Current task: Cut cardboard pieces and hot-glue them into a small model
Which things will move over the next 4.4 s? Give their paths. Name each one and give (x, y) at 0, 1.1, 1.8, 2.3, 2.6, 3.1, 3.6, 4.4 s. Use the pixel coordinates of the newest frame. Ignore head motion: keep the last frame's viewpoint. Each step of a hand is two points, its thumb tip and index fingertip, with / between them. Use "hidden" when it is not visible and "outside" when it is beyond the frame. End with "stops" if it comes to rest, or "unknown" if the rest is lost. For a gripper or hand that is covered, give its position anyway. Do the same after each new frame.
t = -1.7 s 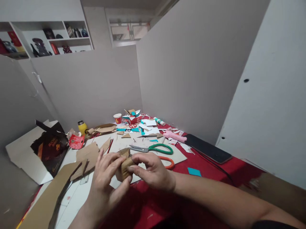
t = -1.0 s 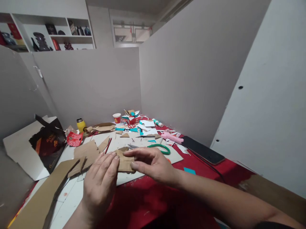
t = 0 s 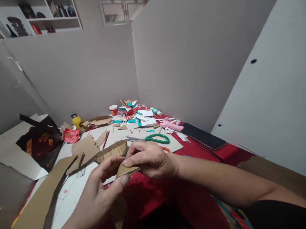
folded brown cardboard strip: (125, 170) (127, 173) (124, 174) (118, 161) (115, 158) (101, 150) (95, 146) (96, 149)
scissors with green and orange handles: (148, 141) (148, 141) (148, 141) (147, 142) (146, 141) (146, 143) (150, 147) (139, 157)
left hand: (126, 173)/(127, 160) (131, 178)/(135, 167) (132, 176)/(136, 173) (121, 163)/(118, 163) (116, 156)/(114, 158) (101, 149)/(101, 144) (95, 148)/(92, 145) (100, 150)/(98, 144)
right hand: (133, 164)/(125, 168) (136, 169)/(130, 160) (135, 172)/(133, 171) (146, 145)/(148, 142) (154, 151)/(156, 151) (159, 152)/(156, 147) (149, 154)/(160, 153) (138, 168)/(147, 162)

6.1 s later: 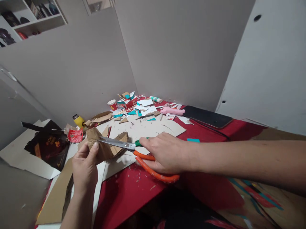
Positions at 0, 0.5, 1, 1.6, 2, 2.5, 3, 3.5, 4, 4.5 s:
folded brown cardboard strip: (99, 144) (99, 144) (100, 145) (99, 144) (99, 146) (96, 143) (98, 143) (100, 146) (100, 150) (98, 144)
scissors with green and orange handles: (136, 148) (137, 150) (139, 147) (138, 148) (141, 149) (141, 147) (136, 149) (139, 152) (141, 152) (143, 151)
left hand: (99, 143)/(97, 137) (101, 144)/(100, 139) (103, 145)/(102, 141) (102, 144)/(100, 140) (101, 145)/(99, 144) (95, 142)/(94, 140) (101, 144)/(98, 140) (102, 147)/(100, 140) (102, 150)/(101, 143) (98, 146)/(95, 139)
right hand: (139, 160)/(145, 149) (141, 159)/(148, 151) (143, 157)/(150, 149) (141, 156)/(149, 149) (145, 159)/(154, 155) (142, 160)/(153, 153) (138, 159)/(146, 149) (141, 161)/(150, 155) (146, 162)/(152, 154) (146, 165)/(156, 156)

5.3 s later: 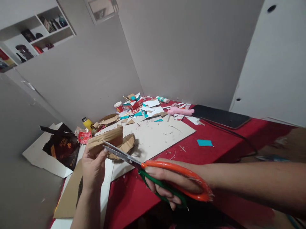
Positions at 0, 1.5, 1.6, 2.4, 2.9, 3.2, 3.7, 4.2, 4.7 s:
scissors with green and orange handles: (142, 167) (143, 167) (143, 167) (151, 165) (146, 166) (146, 165) (147, 164) (146, 163) (151, 166)
left hand: (108, 148)/(97, 139) (99, 144)/(98, 149) (99, 145)/(98, 148) (110, 153)/(105, 157) (108, 147)/(105, 145) (106, 147)/(103, 150) (107, 146)/(104, 144) (108, 148)/(105, 149) (109, 153)/(107, 150)
right hand: (145, 167)/(156, 191) (142, 172)/(154, 189) (142, 169)/(154, 189) (150, 169)/(175, 187) (146, 178)/(159, 181) (147, 179)/(159, 176) (148, 177)/(157, 174) (147, 178)/(159, 175) (151, 181)/(167, 177)

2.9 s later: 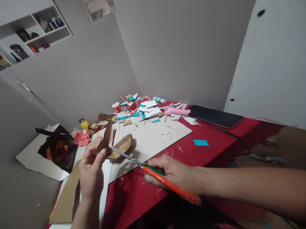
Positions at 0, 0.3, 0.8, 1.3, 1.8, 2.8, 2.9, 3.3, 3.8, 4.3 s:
folded brown cardboard strip: (105, 138) (103, 138) (102, 136) (104, 139) (106, 143) (104, 144) (104, 145) (105, 146) (107, 146) (109, 142)
scissors with green and orange handles: (144, 167) (143, 166) (145, 165) (144, 165) (148, 168) (145, 166) (146, 166) (150, 167) (152, 169) (151, 164)
left hand: (105, 149)/(102, 147) (103, 148)/(100, 152) (104, 148)/(101, 146) (105, 150)/(102, 151) (105, 155)/(104, 152) (104, 156)/(102, 155) (104, 156)/(102, 157) (105, 158)/(99, 157) (106, 157)/(100, 157) (108, 155)/(102, 156)
right hand: (144, 180)/(157, 182) (144, 180)/(157, 178) (146, 179)/(155, 175) (144, 179)/(156, 177) (148, 183)/(165, 178) (145, 175)/(158, 176) (146, 176)/(159, 175) (149, 178)/(164, 175) (151, 181)/(169, 176) (153, 177)/(165, 173)

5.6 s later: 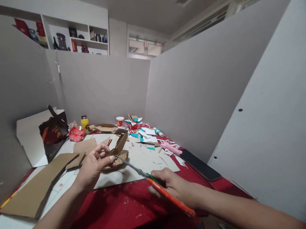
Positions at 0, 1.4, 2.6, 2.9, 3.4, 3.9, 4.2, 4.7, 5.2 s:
folded brown cardboard strip: (119, 146) (120, 144) (110, 139) (115, 139) (116, 142) (120, 145) (119, 144) (119, 142) (119, 142)
scissors with green and orange handles: (149, 178) (147, 172) (145, 173) (145, 171) (142, 169) (147, 173) (147, 172) (144, 169) (147, 169)
left hand: (116, 156)/(108, 154) (119, 154)/(110, 150) (110, 148)/(108, 148) (113, 149)/(112, 150) (115, 152)/(113, 151) (119, 156)/(116, 160) (119, 156)/(115, 160) (115, 150)/(110, 152) (118, 152)/(112, 155)
right hand: (149, 192)/(160, 192) (147, 185)/(154, 183) (142, 180)/(152, 184) (142, 178)/(150, 182) (140, 176)/(149, 180) (146, 181)/(155, 185) (145, 181)/(156, 183) (143, 175)/(152, 181) (147, 174)/(155, 178)

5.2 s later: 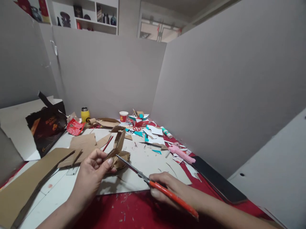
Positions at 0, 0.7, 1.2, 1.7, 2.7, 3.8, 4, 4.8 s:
folded brown cardboard strip: (118, 145) (116, 146) (119, 147) (120, 151) (122, 151) (116, 139) (115, 137) (112, 135)
scissors with green and orange handles: (150, 183) (151, 181) (153, 183) (153, 185) (153, 186) (125, 164) (139, 169) (137, 164)
right hand: (150, 193)/(160, 196) (148, 192)/(158, 196) (149, 194)/(162, 199) (151, 198)/(165, 200) (151, 199)/(164, 204) (129, 186)/(134, 173) (136, 184)/(142, 178) (136, 177)/(142, 174)

